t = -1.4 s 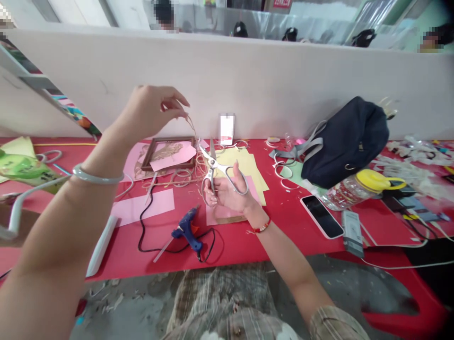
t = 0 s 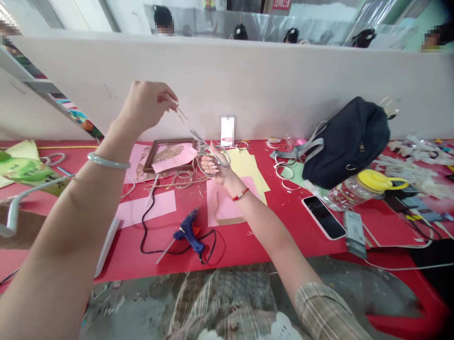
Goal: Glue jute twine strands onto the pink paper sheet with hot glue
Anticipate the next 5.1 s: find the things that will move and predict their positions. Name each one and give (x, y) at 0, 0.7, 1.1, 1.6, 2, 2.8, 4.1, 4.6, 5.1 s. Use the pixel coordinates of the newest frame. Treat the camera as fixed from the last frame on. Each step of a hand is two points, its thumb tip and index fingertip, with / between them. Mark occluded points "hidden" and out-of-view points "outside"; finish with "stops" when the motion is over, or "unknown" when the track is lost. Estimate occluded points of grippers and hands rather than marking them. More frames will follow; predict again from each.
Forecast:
gray-handled scissors: (207, 151) hidden hidden (262, 167) stops
short jute twine strands: (178, 110) (204, 141) (234, 165) (250, 196) (245, 200) (244, 209) (249, 214) stops
left hand: (169, 104)/(176, 103) (209, 145)/(207, 142) (235, 172)/(233, 172) (250, 203)/(249, 200) (251, 195)/(242, 198) (243, 205)/(237, 204) (241, 211)/(244, 214) (244, 214)/(243, 216) (240, 214)/(247, 213)
right hand: (204, 141)/(210, 160) (234, 160)/(233, 147) (236, 163)/(238, 169) (246, 187)/(250, 190) (241, 204)/(246, 205) (251, 210)/(250, 212) (252, 213)/(254, 215) stops

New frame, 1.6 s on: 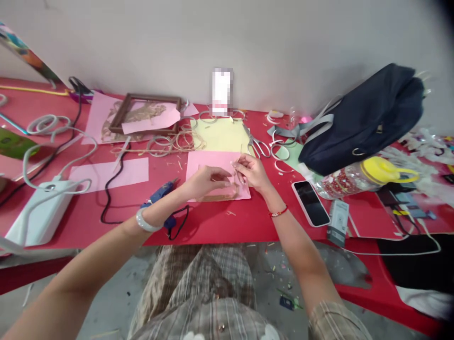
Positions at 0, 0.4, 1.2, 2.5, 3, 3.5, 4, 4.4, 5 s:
short jute twine strands: (233, 174) (226, 177) (225, 187) (231, 193) (231, 194) (233, 194) (233, 193) (233, 193) (228, 192)
left hand: (231, 182)/(231, 178) (233, 172)/(223, 175) (224, 183)/(218, 181) (222, 190)/(225, 193) (225, 192)/(223, 195) (220, 193)/(229, 192) (219, 195)/(229, 196) (218, 193)/(230, 195) (223, 191)/(222, 194)
right hand: (229, 162)/(235, 167) (222, 182)/(227, 183) (232, 189)/(232, 191) (234, 193)/(237, 194) (232, 193)/(236, 193) (232, 192)/(237, 193) (231, 192)/(238, 191) (230, 193)/(240, 190) (225, 192)/(240, 189)

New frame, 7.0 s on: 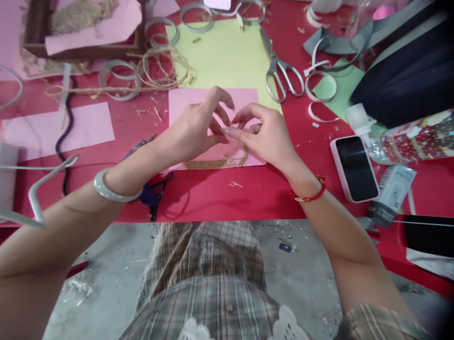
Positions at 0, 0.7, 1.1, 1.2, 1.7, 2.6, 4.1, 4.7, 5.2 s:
short jute twine strands: (225, 140) (228, 144) (232, 141) (231, 141) (233, 141) (236, 145) stops
left hand: (230, 138)/(237, 112) (227, 137)/(237, 116) (218, 166)/(233, 157) (220, 170)/(236, 158) (217, 174)/(233, 158) (222, 176)/(233, 148) (228, 175)/(236, 148) (227, 174)/(237, 146) (230, 176)/(239, 146)
right hand: (218, 128)/(232, 127) (222, 123)/(235, 128) (225, 129)/(238, 133) (225, 130)/(239, 134) (225, 131)/(241, 134) (232, 142)/(248, 146) (231, 143)/(242, 148) (232, 139)/(243, 144) (232, 138)/(244, 143)

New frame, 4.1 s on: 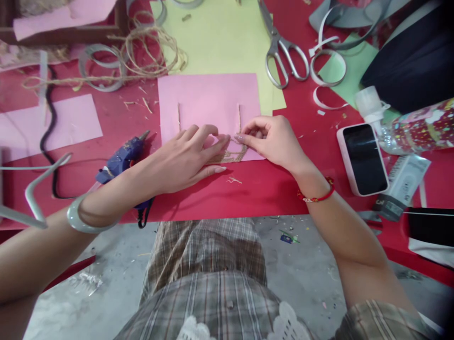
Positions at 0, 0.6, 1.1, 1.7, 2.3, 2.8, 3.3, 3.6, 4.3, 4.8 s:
short jute twine strands: (233, 140) (236, 138) (236, 139) (235, 136) (232, 135) (230, 135) (229, 133) (230, 133) (228, 135) (230, 131)
right hand: (227, 136)/(241, 140) (228, 131)/(241, 136) (229, 131)/(242, 135) (224, 127)/(234, 130) (215, 127)/(224, 127) (214, 126)/(217, 128) (209, 127)/(219, 124) (209, 129)/(218, 125) (209, 129)/(217, 126) (228, 130)/(235, 128)

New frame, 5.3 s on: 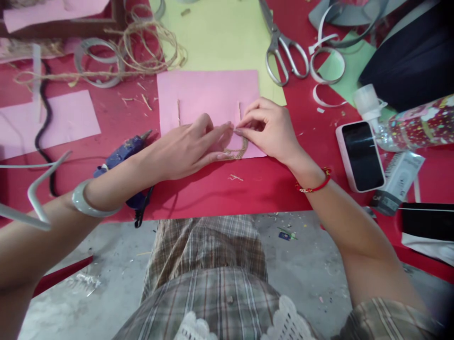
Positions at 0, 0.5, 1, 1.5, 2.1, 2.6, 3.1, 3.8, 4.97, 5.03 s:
short jute twine strands: (233, 128) (233, 130) (229, 129) (230, 128) (231, 126) (233, 127) (233, 126) (230, 128) (224, 118) (223, 118)
left hand: (229, 158)/(231, 128) (227, 159)/(227, 136) (227, 154)/(226, 138) (224, 147)/(224, 138) (224, 135)/(230, 126) (226, 147)/(227, 134) (222, 143)/(229, 134) (220, 150)/(228, 134) (230, 113)/(214, 115) (230, 114)/(215, 114)
right hand: (228, 131)/(236, 130) (228, 127)/(236, 130) (229, 127)/(236, 128) (230, 128)/(236, 128) (228, 128)/(235, 129) (229, 127)/(236, 125) (230, 126)/(236, 123) (233, 128)/(236, 127) (232, 118)/(237, 121) (228, 125)/(235, 122)

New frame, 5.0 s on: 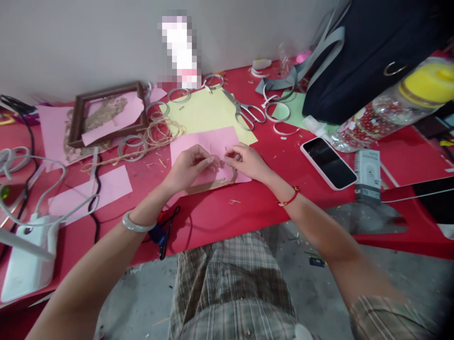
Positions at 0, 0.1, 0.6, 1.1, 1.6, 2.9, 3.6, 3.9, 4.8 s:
blue hot glue gun: (156, 230) (156, 230) (156, 230) (156, 230) (156, 230) (156, 230) (128, 231) hidden (245, 205)
short jute twine strands: (216, 161) (216, 160) (191, 139) (198, 152) (206, 167) (213, 253) (134, 227) (57, 202) (213, 239)
left hand: (218, 158)/(209, 161) (218, 158)/(209, 160) (192, 130)/(182, 137) unknown
right hand: (222, 158)/(226, 160) (220, 164)/(225, 160) (219, 171)/(223, 162) (218, 167)/(223, 161) (206, 181)/(210, 175) (188, 202)/(193, 198) (141, 238)/(157, 222) (204, 247)/(199, 231) (246, 190)/(248, 197)

